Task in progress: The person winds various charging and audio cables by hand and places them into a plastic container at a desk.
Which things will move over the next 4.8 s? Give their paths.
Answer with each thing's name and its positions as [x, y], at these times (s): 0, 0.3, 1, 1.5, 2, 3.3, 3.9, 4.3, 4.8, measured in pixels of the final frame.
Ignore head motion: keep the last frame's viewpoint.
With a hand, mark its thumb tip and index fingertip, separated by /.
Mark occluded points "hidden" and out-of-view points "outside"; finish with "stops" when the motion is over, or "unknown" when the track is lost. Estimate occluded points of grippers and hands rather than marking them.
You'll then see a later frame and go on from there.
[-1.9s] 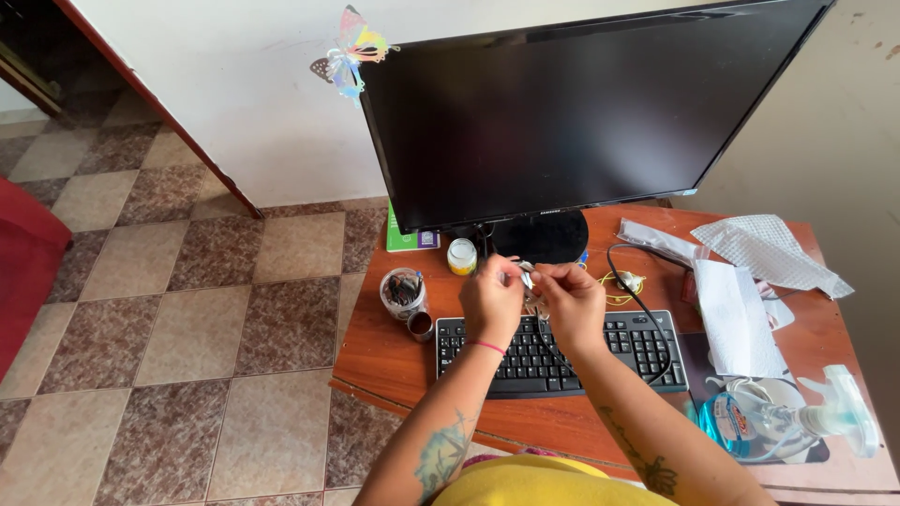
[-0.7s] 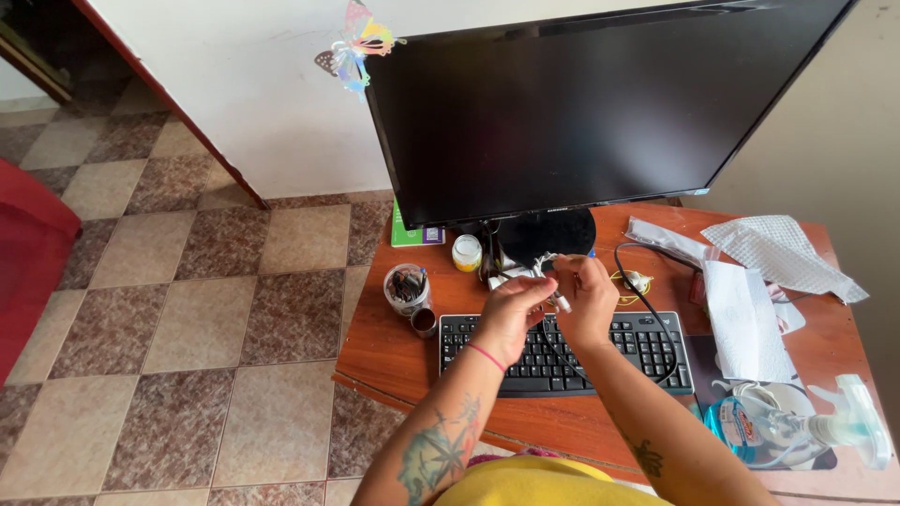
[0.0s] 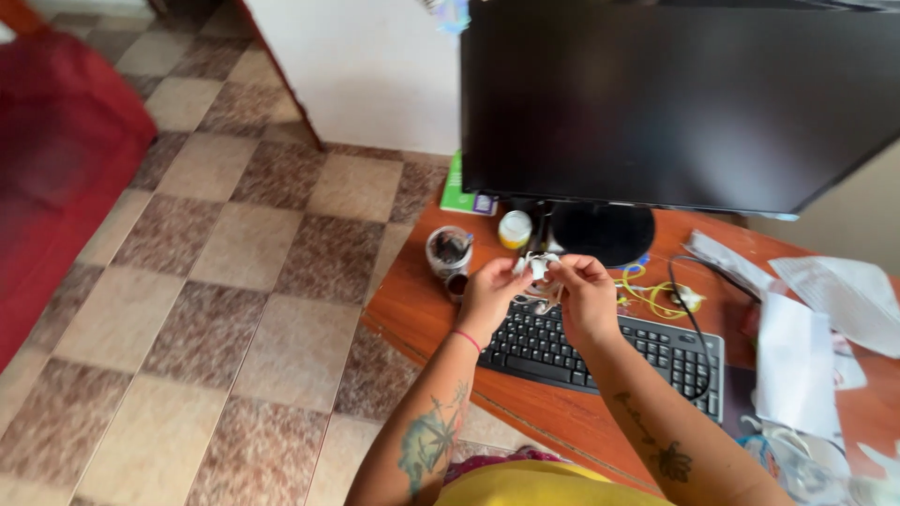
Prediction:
white cable: [539, 273] [493, 284] [447, 244] [449, 241] [458, 262] [444, 252] [449, 259] stops
yellow earphone cable: [651, 297] [651, 297] [651, 297] [651, 297] [651, 297] [651, 297] [651, 297] [651, 297] [646, 259]
left hand: [543, 274]/[529, 262] [489, 289]/[486, 286] [443, 239]/[441, 230] [454, 229]/[459, 220] [449, 253]/[452, 259] [434, 244]/[435, 234] [440, 252]/[446, 240] [446, 252]/[444, 236] [540, 288]/[540, 279]
right hand: [551, 262]/[560, 261] [502, 272]/[506, 263] [459, 258]/[460, 241] [463, 251]/[480, 249] [455, 278]/[467, 259] [442, 274]/[446, 273] [455, 279]/[450, 266] [465, 278]/[461, 270] [583, 285]/[588, 286]

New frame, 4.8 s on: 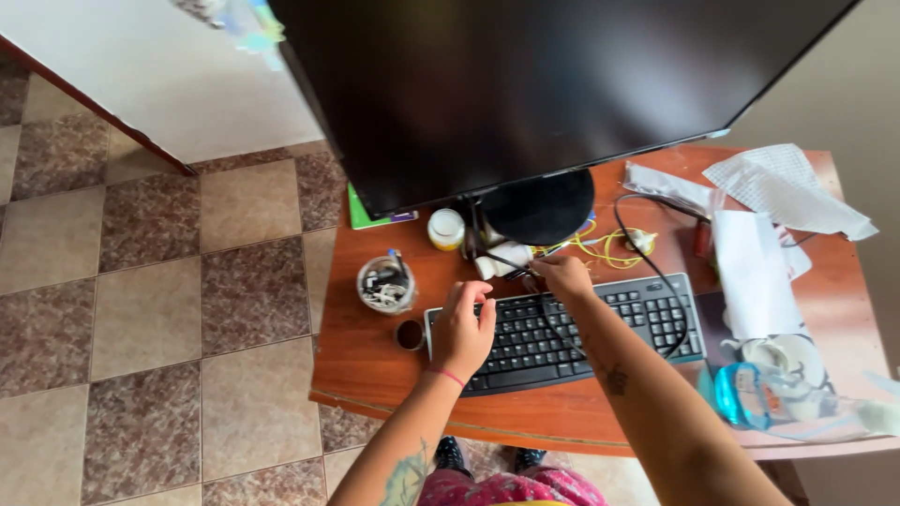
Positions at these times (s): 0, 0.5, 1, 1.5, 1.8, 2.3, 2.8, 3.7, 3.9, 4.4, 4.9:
yellow earphone cable: [598, 247] [645, 284] [614, 262] [568, 263] [497, 278] [535, 268] [566, 307] [561, 311] [569, 317] [557, 316] [565, 291]
left hand: [491, 301]/[488, 291] [641, 305]/[633, 300] [599, 197]/[607, 220] [555, 256]/[516, 196] [486, 223]/[514, 231] [516, 279]/[519, 256] [559, 262]/[557, 256] [557, 265]/[554, 267] [561, 270]/[557, 273] [546, 240]/[554, 246] [551, 249]/[552, 244]
right hand: [529, 260]/[534, 257] [704, 212]/[699, 245] [578, 286]/[592, 288] [582, 207]/[589, 232] [553, 200]/[554, 202] [601, 252]/[591, 233] [566, 271]/[564, 260] [570, 261]/[565, 253] [565, 259]/[566, 241] [561, 266]/[564, 250] [564, 253]/[566, 250]

